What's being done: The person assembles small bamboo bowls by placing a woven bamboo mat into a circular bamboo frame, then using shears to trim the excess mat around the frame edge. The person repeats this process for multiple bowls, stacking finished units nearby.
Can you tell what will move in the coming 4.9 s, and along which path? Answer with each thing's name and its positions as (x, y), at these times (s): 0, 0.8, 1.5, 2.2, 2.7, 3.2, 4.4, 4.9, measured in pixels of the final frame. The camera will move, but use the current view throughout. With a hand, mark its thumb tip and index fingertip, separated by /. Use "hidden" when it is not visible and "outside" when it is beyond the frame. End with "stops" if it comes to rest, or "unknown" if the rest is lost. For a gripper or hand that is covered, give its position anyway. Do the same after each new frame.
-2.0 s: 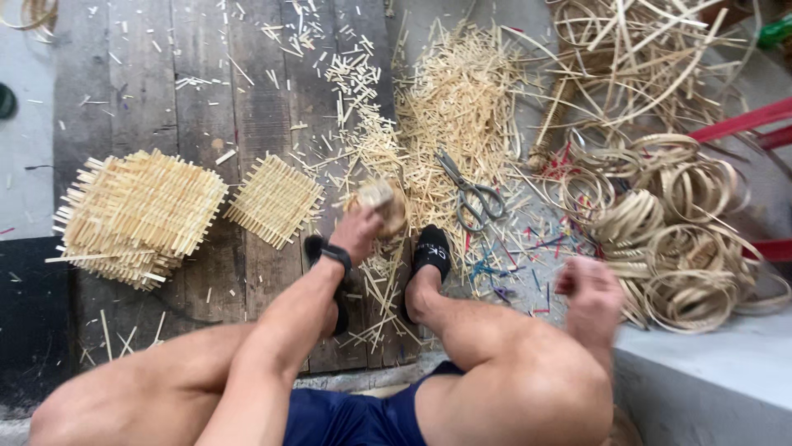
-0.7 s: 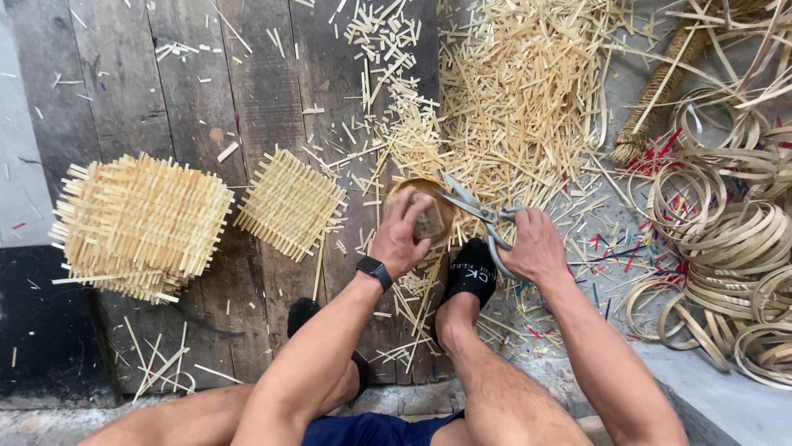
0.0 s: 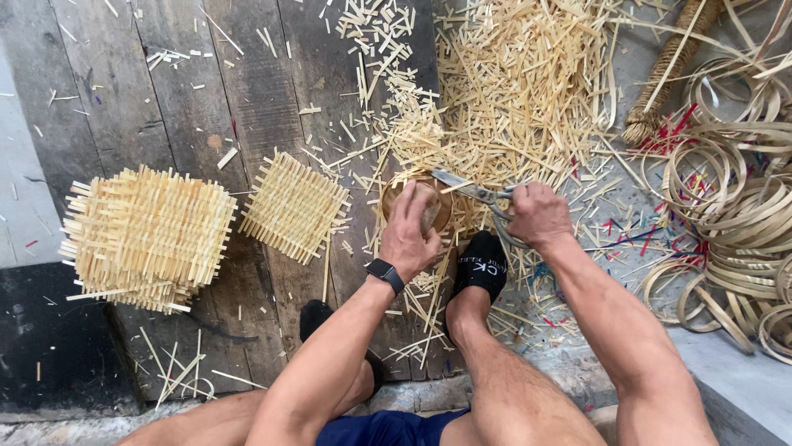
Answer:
metal shears: (483, 196) (469, 196) (481, 199) (478, 198) (472, 199) (470, 198) (547, 178) (547, 178)
round wooden mold with block handle: (417, 207) (418, 212) (410, 212) (415, 211) (415, 214) (415, 216) (425, 225) (426, 233)
small woven bamboo bowl: (417, 206) (417, 210) (411, 208) (415, 210) (415, 213) (414, 216) (426, 224) (427, 232)
left hand: (435, 231)/(428, 191) (417, 235)/(432, 196) (434, 235)/(420, 187) (416, 229)/(412, 185) (416, 236)/(423, 194) (423, 243)/(438, 211) (410, 191)/(401, 183) (414, 193)/(409, 193)
right hand: (510, 206)/(520, 198) (496, 211)/(510, 202) (496, 207)/(515, 199) (500, 207)/(509, 200) (503, 207)/(514, 205) (499, 208)/(507, 200) (468, 217)/(476, 202) (445, 214)/(447, 212)

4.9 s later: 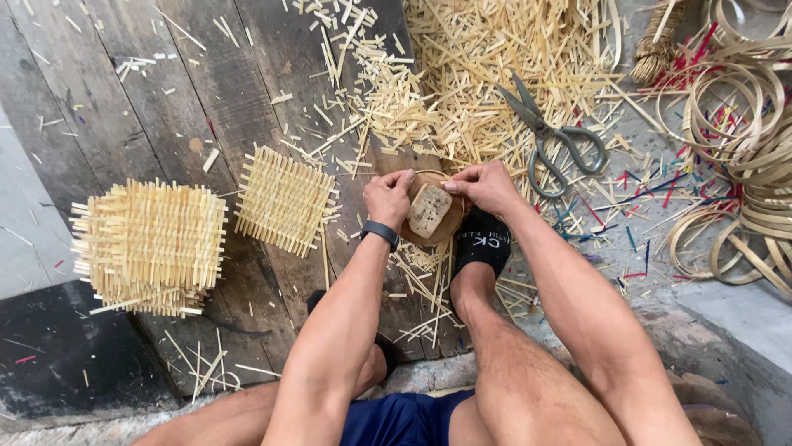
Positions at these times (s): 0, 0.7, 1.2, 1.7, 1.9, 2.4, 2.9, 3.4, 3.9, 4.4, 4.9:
round wooden mold with block handle: (428, 209) (410, 197) (433, 201) (456, 216) (462, 210) (421, 207) (403, 203) (419, 174) stops
small woven bamboo bowl: (429, 208) (411, 198) (410, 196) (384, 203) (307, 114) hidden hidden hidden hidden hidden hidden
square woven bamboo mat: (285, 201) (285, 201) (285, 201) (285, 201) (285, 201) (285, 201) (298, 200) (247, 123) (388, 210) (381, 204) (377, 200)
left hand: (410, 170)/(406, 170) (391, 212)/(399, 208) (414, 200)/(406, 187) (363, 165)/(372, 175) (283, 129)/(301, 130) (410, 192)/(410, 188) (316, 209)/(258, 180) (300, 167)/(297, 171) (387, 221)/(357, 198) (354, 214)/(351, 210) (284, 193)/(269, 185)
right hand: (447, 187)/(449, 185) (444, 198)/(449, 200) (424, 218)/(438, 197) (472, 224)/(455, 217) (481, 221)/(462, 218) (460, 203)/(436, 199) (438, 214)/(435, 203) (453, 193)/(449, 186) (441, 200)/(443, 193) (417, 200)/(427, 190) (731, 221)/(787, 242)

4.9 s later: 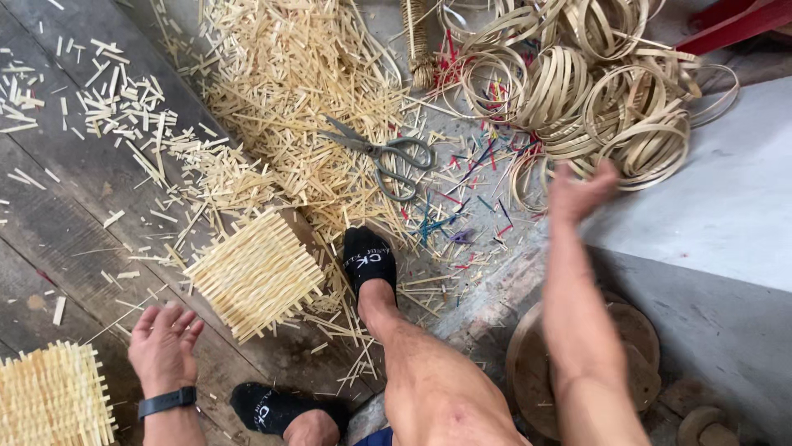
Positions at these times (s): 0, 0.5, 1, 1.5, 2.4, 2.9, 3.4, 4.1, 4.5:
thin bamboo ring: hidden hidden hidden hidden (468, 165) (506, 158) (491, 147) (344, 301) (319, 390)
bunch of bamboo rings: (643, 151) (596, 155) (481, 173) (455, 179) (466, 170) (479, 155) (459, 172) (468, 181) (474, 189)
left hand: (173, 307)/(156, 306) (133, 325)/(111, 328) (135, 325)/(114, 328) (137, 309)/(108, 313) (121, 316)/(89, 318) (123, 299)/(92, 299) (127, 299)/(106, 297) (272, 282)/(254, 237) (123, 332)/(211, 349)
right hand: (559, 160)/(600, 159) (543, 152)/(553, 152) (452, 210)/(462, 202) (439, 219)/(440, 204) (498, 157)/(502, 157) (511, 128)/(515, 136) (515, 141)/(521, 151) (306, 252)/(281, 242) (234, 381)/(222, 368)

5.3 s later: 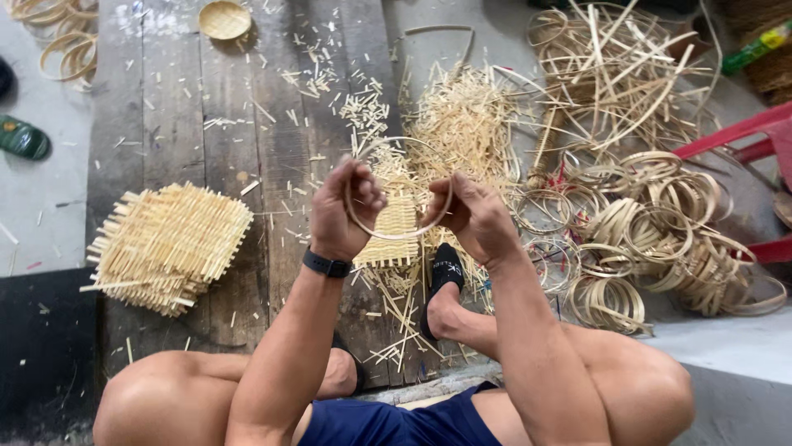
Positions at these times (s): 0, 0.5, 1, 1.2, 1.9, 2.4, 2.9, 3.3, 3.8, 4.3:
thin bamboo ring: (398, 188) (406, 229) (409, 229) (412, 230) (386, 241) (383, 247) (383, 246) (388, 246) (394, 245) (396, 250)
left hand: (346, 156)/(360, 174) (382, 188)/(372, 202) (377, 193)/(371, 205) (381, 196)/(375, 207) (359, 236)/(355, 226) (354, 245)/(351, 239) (356, 244)/(351, 240) (360, 246)/(354, 242) (381, 219)/(378, 211) (385, 219)/(385, 222)
right hand: (461, 169)/(436, 185) (446, 185)/(456, 219) (450, 186)/(459, 220) (452, 185)/(461, 217) (413, 231)/(417, 228) (410, 238)/(413, 235) (410, 235)/(413, 231) (414, 236)/(418, 233) (400, 254)/(401, 270) (399, 273)/(399, 290)

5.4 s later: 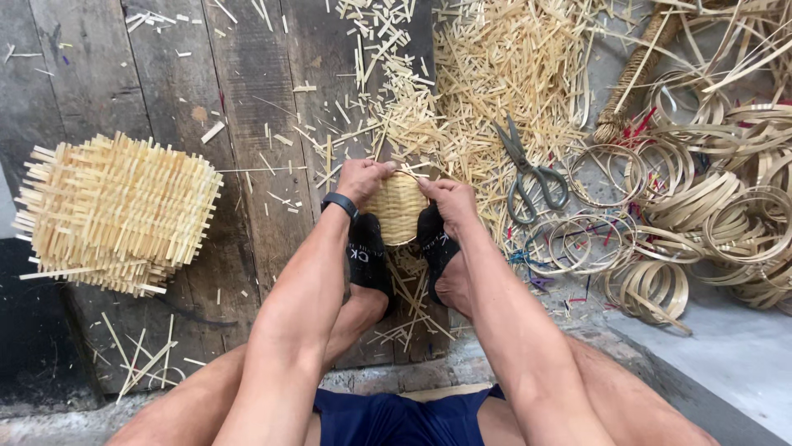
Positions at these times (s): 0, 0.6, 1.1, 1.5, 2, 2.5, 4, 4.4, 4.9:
metal shears: (526, 170) (526, 170) (526, 170) (526, 170) (529, 172) (527, 175) (490, 219) (477, 206) (479, 197)
round wooden mold with block handle: hidden hidden hidden (415, 149) (391, 204) (402, 191) (405, 199) stops
thin bamboo ring: (398, 208) (395, 211) (410, 195) (402, 199) (391, 204) (402, 191) (402, 196) stops
left hand: (395, 164)/(392, 173) (365, 179)/(362, 185) (393, 161)/(374, 158) (440, 175)/(434, 160) (433, 222)/(411, 184) (423, 208)/(415, 177) (413, 229)/(410, 187) (430, 225)/(422, 185) (421, 223)/(395, 178)
right hand: (420, 182)/(422, 189) (370, 170)/(386, 173) (442, 146)/(446, 141) (617, 151)/(633, 144) (508, 193)/(534, 171) (523, 209)/(547, 187) (474, 240)/(496, 237) (490, 220)/(500, 216) (492, 206)/(497, 201)

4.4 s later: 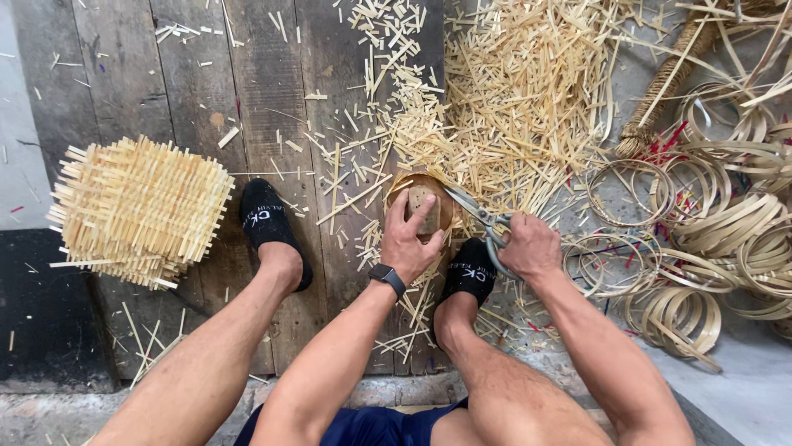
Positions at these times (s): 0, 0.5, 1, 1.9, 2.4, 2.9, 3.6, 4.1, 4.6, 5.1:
metal shears: (485, 218) (487, 209) (490, 208) (482, 203) (492, 203) (494, 204) (478, 205) (477, 203) (501, 206) (484, 213)
left hand: (439, 234)/(432, 194) (430, 232)/(405, 185) (411, 233)/(430, 195) (420, 237)/(410, 187) (425, 230)/(398, 184) (411, 229)/(410, 185) (435, 231)/(423, 192) (425, 242)/(438, 206) (433, 226)/(414, 191) (426, 230)/(423, 194)
right hand: (504, 233)/(515, 228) (507, 218)/(513, 213) (506, 216)/(517, 213) (503, 213)/(514, 209) (508, 214)/(520, 213) (507, 215)/(522, 214) (489, 228)/(509, 212) (493, 219)/(513, 208) (507, 227)/(529, 215) (498, 230)/(512, 223)

